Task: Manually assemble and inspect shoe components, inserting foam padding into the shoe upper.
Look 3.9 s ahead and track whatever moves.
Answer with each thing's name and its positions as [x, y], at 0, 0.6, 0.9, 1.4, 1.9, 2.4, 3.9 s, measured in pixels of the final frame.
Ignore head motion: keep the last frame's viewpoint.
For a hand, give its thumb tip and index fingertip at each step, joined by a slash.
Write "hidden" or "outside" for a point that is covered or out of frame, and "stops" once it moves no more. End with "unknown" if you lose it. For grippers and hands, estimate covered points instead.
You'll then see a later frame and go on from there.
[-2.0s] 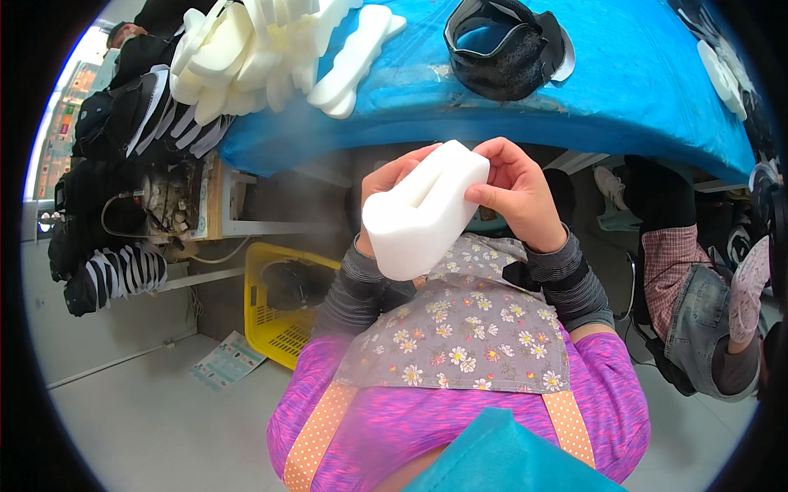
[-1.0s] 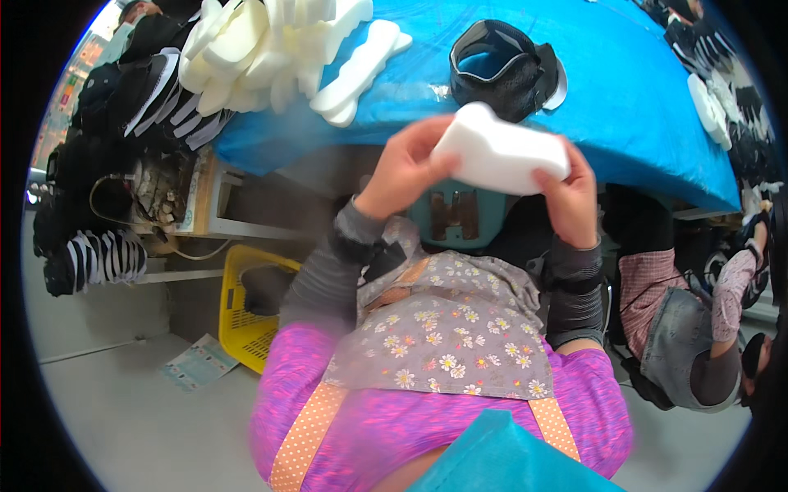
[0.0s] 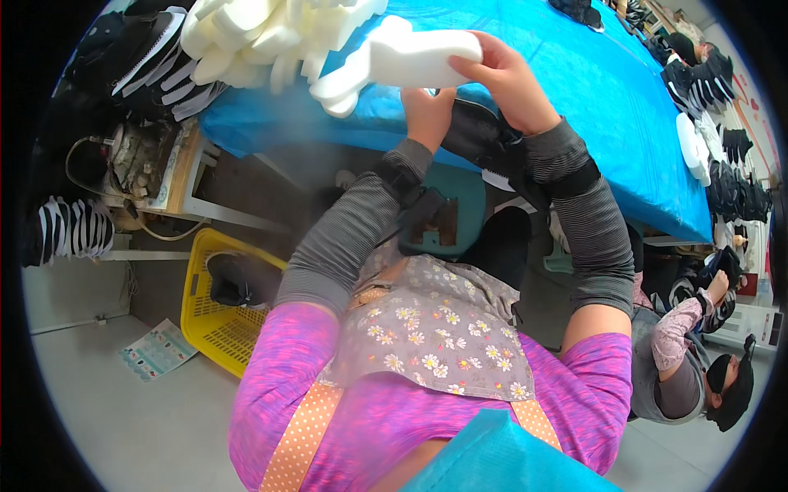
white foam padding: [422, 59] [496, 118] [488, 127] [485, 130] [478, 128] [462, 118] [478, 122]
black shoe upper: [478, 129] [490, 121] [496, 120] [493, 120] [506, 121] [513, 124] [528, 138]
left hand: [450, 79]/[445, 67] [452, 103]/[447, 84] [453, 116]/[447, 93] [454, 123]/[448, 95] [467, 109]/[449, 81] [461, 103]/[444, 95] [464, 101]/[493, 89]
right hand: [453, 63]/[449, 38] [510, 143]/[524, 117] [506, 154]/[517, 128] [504, 156]/[514, 131] [500, 154]/[502, 128] [488, 139]/[488, 112] [481, 149]/[507, 131]

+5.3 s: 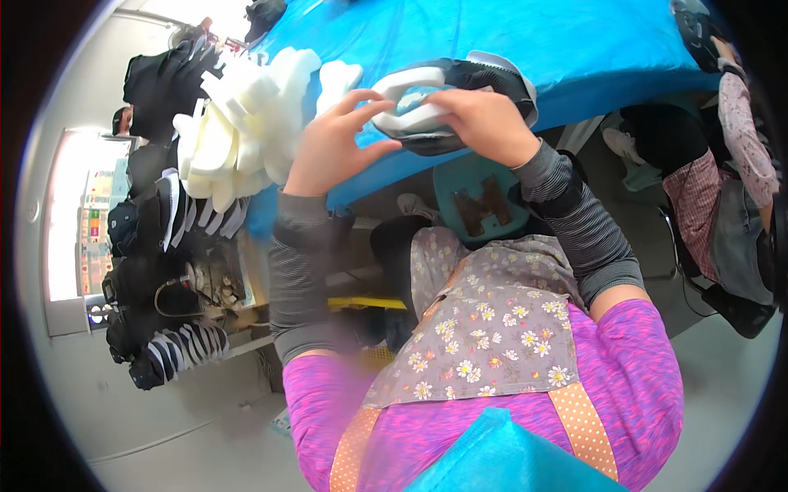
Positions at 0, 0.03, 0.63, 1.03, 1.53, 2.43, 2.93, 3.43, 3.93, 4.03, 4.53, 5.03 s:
white foam padding: [406, 102] [407, 99] [403, 92] [407, 93] [397, 92] [399, 96] [399, 96] [397, 97] [366, 125] [372, 138] [312, 159] [309, 131]
black shoe upper: [463, 105] [464, 103] [454, 109] [456, 111] [450, 111] [456, 109] [456, 109] [456, 109] [441, 99] [442, 106] [437, 129] [385, 113]
left hand: [378, 132]/[384, 96] [381, 135]/[388, 99] [384, 127]/[390, 112] [389, 108]/[390, 104] [375, 109]/[384, 105] [412, 134]/[402, 94] [404, 133]/[400, 111] [437, 136]/[432, 123] [420, 148]/[391, 134] [417, 160]/[394, 151] [373, 202]/[347, 203] [440, 152]/[400, 122]
right hand: [447, 117]/[436, 103] [445, 115]/[434, 101] [438, 107]/[435, 97] [437, 90]/[446, 87] [433, 113]/[428, 100] [434, 110]/[430, 102] [438, 120]/[433, 111] [462, 86]/[457, 80] [504, 73]/[497, 84] [487, 71]/[482, 80] [506, 55]/[481, 67] [461, 129]/[467, 147]

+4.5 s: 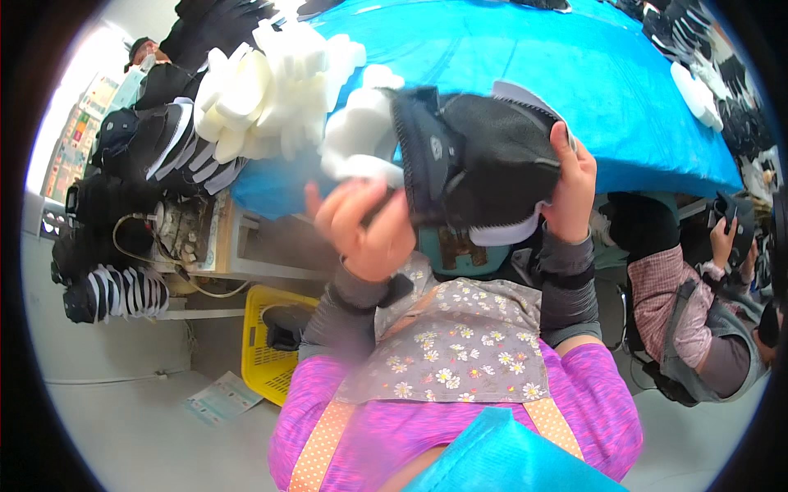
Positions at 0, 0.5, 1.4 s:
white foam padding: [359, 141] [366, 115] [451, 189]
black shoe upper: [480, 160] [442, 130] [504, 160]
left hand: [415, 200]/[395, 191] [472, 180]/[455, 142] [296, 192]/[340, 186]
right hand: [560, 124]/[533, 125] [503, 167]/[498, 184] [624, 203]/[616, 188]

